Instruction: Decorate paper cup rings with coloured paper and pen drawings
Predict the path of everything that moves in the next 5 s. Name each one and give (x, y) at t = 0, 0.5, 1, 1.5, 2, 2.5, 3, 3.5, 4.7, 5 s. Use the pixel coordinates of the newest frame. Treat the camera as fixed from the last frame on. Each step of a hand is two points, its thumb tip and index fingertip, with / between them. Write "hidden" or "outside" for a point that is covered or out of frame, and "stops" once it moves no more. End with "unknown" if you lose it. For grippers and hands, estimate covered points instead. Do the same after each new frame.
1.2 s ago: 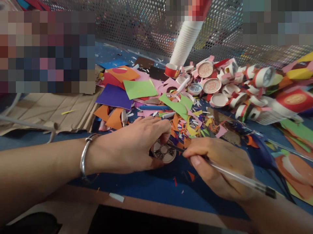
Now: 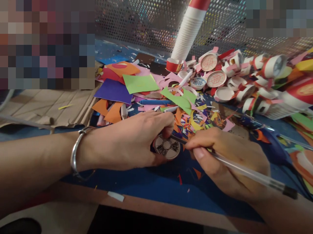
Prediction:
clear pen with black ends: (235, 166) (234, 167) (234, 165) (230, 166) (229, 167) (229, 163) stops
right hand: (198, 148)/(189, 154) (199, 149)/(187, 155) (197, 147)/(187, 155) (197, 149)/(187, 155) (198, 149)/(188, 156) (194, 148)/(185, 154) (194, 147)/(185, 154) (194, 147)/(185, 154) (192, 148)/(184, 154) (196, 149)/(187, 155)

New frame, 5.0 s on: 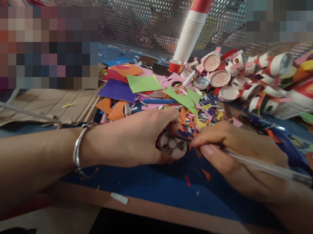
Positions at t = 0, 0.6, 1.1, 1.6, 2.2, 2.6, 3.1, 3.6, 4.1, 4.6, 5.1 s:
clear pen with black ends: (245, 160) (248, 161) (247, 163) (247, 162) (247, 170) (247, 165) (250, 172) (246, 167) (247, 173) (243, 167) (248, 171)
right hand: (205, 145)/(196, 152) (210, 145)/(201, 154) (209, 147)/(200, 156) (212, 147)/(200, 155) (213, 154)/(203, 165) (211, 149)/(200, 159) (217, 157)/(206, 167) (211, 152)/(199, 160) (214, 156)/(205, 169) (208, 152)/(197, 160) (218, 157)/(206, 167)

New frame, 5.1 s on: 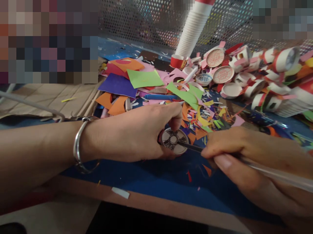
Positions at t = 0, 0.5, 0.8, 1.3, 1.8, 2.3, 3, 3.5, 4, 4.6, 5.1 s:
paper cup ring with pen drawing and pink paper face: (175, 140) (175, 141) (175, 141) (175, 141) (175, 141) (174, 141) (175, 141) (175, 141) (178, 117) (182, 108) (191, 118)
clear pen with black ends: (253, 166) (248, 162) (254, 162) (251, 166) (255, 166) (249, 162) (256, 159) (273, 156) (264, 128) (255, 100) (240, 106)
left hand: (176, 153)/(174, 131) (173, 152)/(174, 130) (175, 153)/(174, 131) (174, 152)/(175, 131) (176, 153)/(174, 131) (176, 153)/(174, 131) (178, 153)/(174, 131) (177, 153)/(175, 131) (169, 125)/(176, 112) (165, 119)/(185, 104) (174, 124)/(199, 110)
right hand: (221, 152)/(209, 162) (210, 149)/(199, 157) (220, 148)/(210, 157) (213, 148)/(203, 159) (221, 151)/(211, 161) (209, 147)/(198, 155) (217, 146)/(207, 154) (223, 142)/(215, 151) unknown

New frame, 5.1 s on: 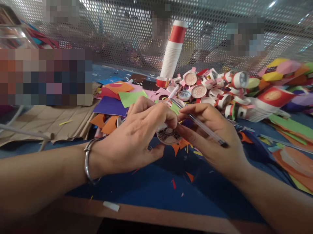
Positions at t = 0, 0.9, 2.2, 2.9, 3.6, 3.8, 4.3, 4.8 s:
paper cup ring with pen drawing and pink paper face: (168, 134) (171, 132) (166, 139) (168, 144) (156, 152) (157, 155) (154, 148) (154, 148)
clear pen with black ends: (200, 124) (204, 125) (198, 128) (208, 125) (212, 123) (207, 131) (219, 154) (214, 149)
left hand: (157, 139)/(171, 128) (175, 129)/(169, 134) (170, 141)/(166, 124) (160, 142)/(164, 136) (163, 166)/(158, 143) (153, 161)/(161, 148) (154, 146)/(162, 129) (142, 111)/(138, 112)
right hand: (178, 129)/(183, 113) (181, 127)/(185, 113) (178, 127)/(178, 121) (189, 122)/(188, 117) (198, 122)/(193, 115) (202, 126)/(191, 122) (219, 144)/(203, 144) (220, 149)/(205, 146)

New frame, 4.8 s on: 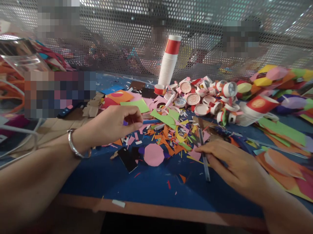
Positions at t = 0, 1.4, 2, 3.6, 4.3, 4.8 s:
clear pen with black ends: (204, 155) (197, 160) stops
dark red-handled scissors: hidden (209, 153) (209, 153) (219, 151) (209, 121) (205, 119)
light green paper piece with curved cutout: (166, 118) (166, 118) (166, 118) (166, 118) (166, 118) (165, 99)
left hand: (142, 124)/(139, 124) (140, 116)/(140, 114) (137, 112)/(137, 109) (120, 112)/(124, 112) (150, 114)/(145, 118) (155, 94)/(153, 97)
right hand: (208, 155)/(196, 152) (218, 152)/(210, 145) (218, 151)/(213, 146) (216, 143)/(220, 150) (209, 113)/(208, 120) (192, 119)/(202, 123)

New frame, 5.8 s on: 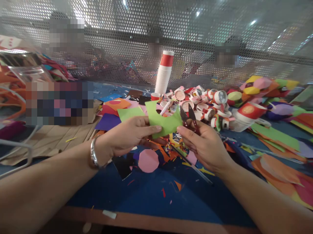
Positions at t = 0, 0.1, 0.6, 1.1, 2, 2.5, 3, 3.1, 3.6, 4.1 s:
dark red-handled scissors: (189, 121) (189, 122) (176, 130) (178, 130) (178, 135) (178, 135) (182, 131) (182, 132) (180, 129) (180, 133)
light green paper piece with curved cutout: (163, 122) (160, 117) (161, 125) (165, 123) (171, 135) (173, 147) (161, 124) (159, 123) (158, 119) (163, 127)
left hand: (163, 127)/(167, 129) (158, 124)/(161, 127) (158, 123)/(154, 131) (163, 123)/(164, 131) (171, 137)/(166, 145) (172, 140)/(168, 145) (162, 125)/(162, 125) (160, 123)/(161, 122) (158, 119)/(157, 118) (167, 129)/(163, 127)
right hand: (177, 126)/(184, 132) (179, 125)/(183, 132) (178, 129)/(179, 139) (177, 131)/(180, 142) (176, 134)/(181, 148) (177, 131)/(184, 146) (183, 126)/(188, 141) (184, 126)/(189, 140) (182, 128)/(189, 142) (180, 132)/(189, 145)

